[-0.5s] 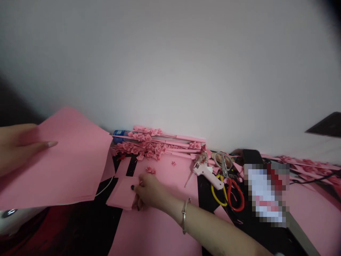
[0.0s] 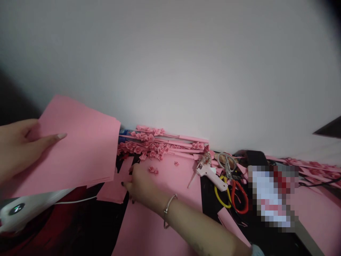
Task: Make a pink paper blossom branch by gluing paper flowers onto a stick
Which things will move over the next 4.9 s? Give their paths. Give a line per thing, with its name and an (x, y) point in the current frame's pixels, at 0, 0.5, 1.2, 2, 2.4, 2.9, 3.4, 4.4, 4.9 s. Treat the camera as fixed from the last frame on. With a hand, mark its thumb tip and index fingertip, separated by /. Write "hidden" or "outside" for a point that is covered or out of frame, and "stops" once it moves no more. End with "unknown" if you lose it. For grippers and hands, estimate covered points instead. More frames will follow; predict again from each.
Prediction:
stack of large pink paper sheets: hidden (85, 134) (99, 141) (149, 189) (168, 204) (170, 205) (170, 204) (162, 216) (162, 216)
single pink paper sheet: hidden hidden hidden hidden hidden hidden (174, 199) (184, 194) (182, 189)
pale pink hot glue gun: (208, 173) (208, 173) (208, 173) (207, 169) (222, 163) (226, 165) (227, 168) stops
small pink paper blossom cluster: (153, 171) (151, 162) hidden hidden hidden hidden hidden hidden hidden
tiny pink paper flower: (176, 164) (176, 164) (174, 155) hidden hidden hidden hidden hidden hidden
right hand: (126, 184)/(128, 174) (155, 173)/(147, 168) (177, 165)/(170, 162) (211, 176)/(212, 164) (228, 171)/(230, 161) (223, 179)/(218, 171) (193, 182)/(197, 184) (207, 183)/(203, 188) (203, 192)/(198, 169)

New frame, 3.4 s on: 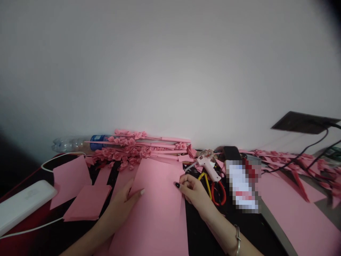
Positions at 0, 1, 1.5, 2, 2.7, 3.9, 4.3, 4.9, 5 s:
stack of large pink paper sheets: (152, 210) (142, 225) stops
single pink paper sheet: (157, 203) (166, 196) (164, 192) (163, 194) (166, 203) (168, 213) (171, 211) stops
left hand: (145, 188)/(147, 178) (148, 182)/(152, 175) (156, 172)/(167, 174) (158, 177)/(165, 178) (163, 182)/(171, 184) (166, 189)/(175, 195) (157, 181)/(161, 177) stops
right hand: (175, 182)/(180, 184) (188, 183)/(185, 187) (184, 191)/(179, 170) (158, 225)/(157, 186) (174, 198)/(176, 174) (171, 196)/(169, 185) stops

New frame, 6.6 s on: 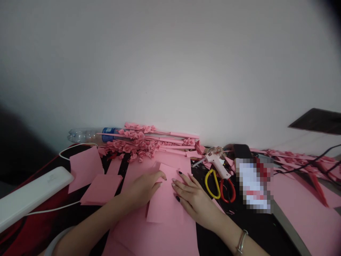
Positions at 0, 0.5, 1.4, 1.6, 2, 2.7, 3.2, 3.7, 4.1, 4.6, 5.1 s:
single pink paper sheet: (167, 195) (167, 194) (168, 196) (168, 196) (167, 196) (187, 179) (163, 186) (169, 186) (167, 196) (169, 200) (167, 203)
left hand: (160, 182)/(166, 180) (152, 186)/(164, 177) (149, 187)/(165, 179) (150, 186)/(165, 178) (154, 181)/(162, 173) (152, 169)/(147, 149) (152, 179)/(149, 152) (144, 172)/(146, 149) (145, 177)/(157, 160) (151, 182)/(163, 178) (163, 205)/(172, 189)
right hand: (180, 197)/(167, 186) (188, 205)/(175, 190) (183, 188)/(175, 177) (180, 176)/(178, 163) (165, 229)/(164, 185) (195, 187)/(190, 190) (178, 213)/(172, 191) (189, 186)/(188, 174) (195, 191)/(191, 186) (187, 184)/(190, 193) (194, 195)/(178, 176)

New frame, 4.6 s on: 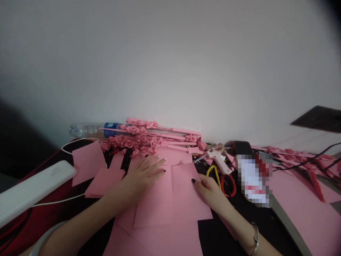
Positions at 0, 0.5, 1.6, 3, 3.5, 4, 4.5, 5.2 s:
left hand: (154, 176)/(165, 173) (166, 199)/(174, 184) (163, 187)/(171, 176) (162, 190)/(171, 181) (162, 192)/(172, 185) (165, 191)/(169, 185) (166, 192)/(170, 185) (149, 169)/(147, 162)
right hand: (189, 179)/(192, 188) (196, 190)/(180, 171) (191, 202)/(171, 187) (189, 210)/(170, 192) (186, 211)/(170, 191) (184, 214)/(177, 188) (203, 224)/(194, 197) (175, 197)/(170, 173)

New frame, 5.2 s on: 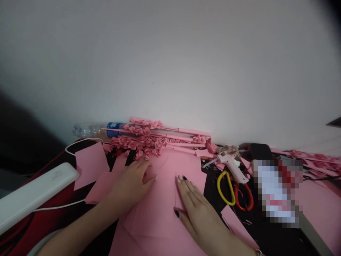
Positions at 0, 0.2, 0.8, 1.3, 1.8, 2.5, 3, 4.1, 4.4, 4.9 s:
left hand: (152, 174)/(151, 165) (153, 174)/(150, 166) (158, 178)/(165, 170) (157, 196)/(180, 183) (168, 207)/(180, 186) (163, 203)/(178, 191) (160, 205)/(177, 192) (162, 202)/(176, 189) (165, 197)/(176, 184) (168, 197)/(176, 182)
right hand: (181, 207)/(176, 180) (182, 206)/(176, 179) (182, 207)/(176, 181) (183, 207)/(178, 180) (182, 208)/(177, 182) (179, 216)/(175, 184) (173, 206)/(173, 175) (180, 196)/(173, 170) (179, 196)/(174, 169) (179, 196)/(176, 167)

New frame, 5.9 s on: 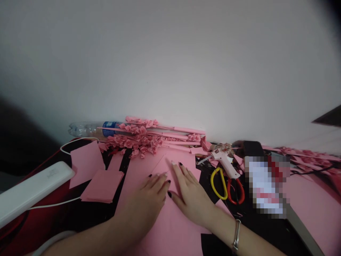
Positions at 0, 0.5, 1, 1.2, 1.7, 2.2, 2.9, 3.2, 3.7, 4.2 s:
single pink paper sheet: (167, 199) (170, 202) (170, 205) stops
left hand: (162, 195)/(168, 184) (164, 194)/(169, 181) (167, 185)/(169, 173) stops
right hand: (174, 188)/(174, 162) (183, 188)/(187, 188) (189, 179)/(187, 181) (193, 189)/(181, 178) (200, 202)/(180, 179) (191, 203)/(174, 188) (191, 203)/(174, 189) (188, 204)/(173, 192) (186, 208)/(173, 194) (193, 209)/(177, 189)

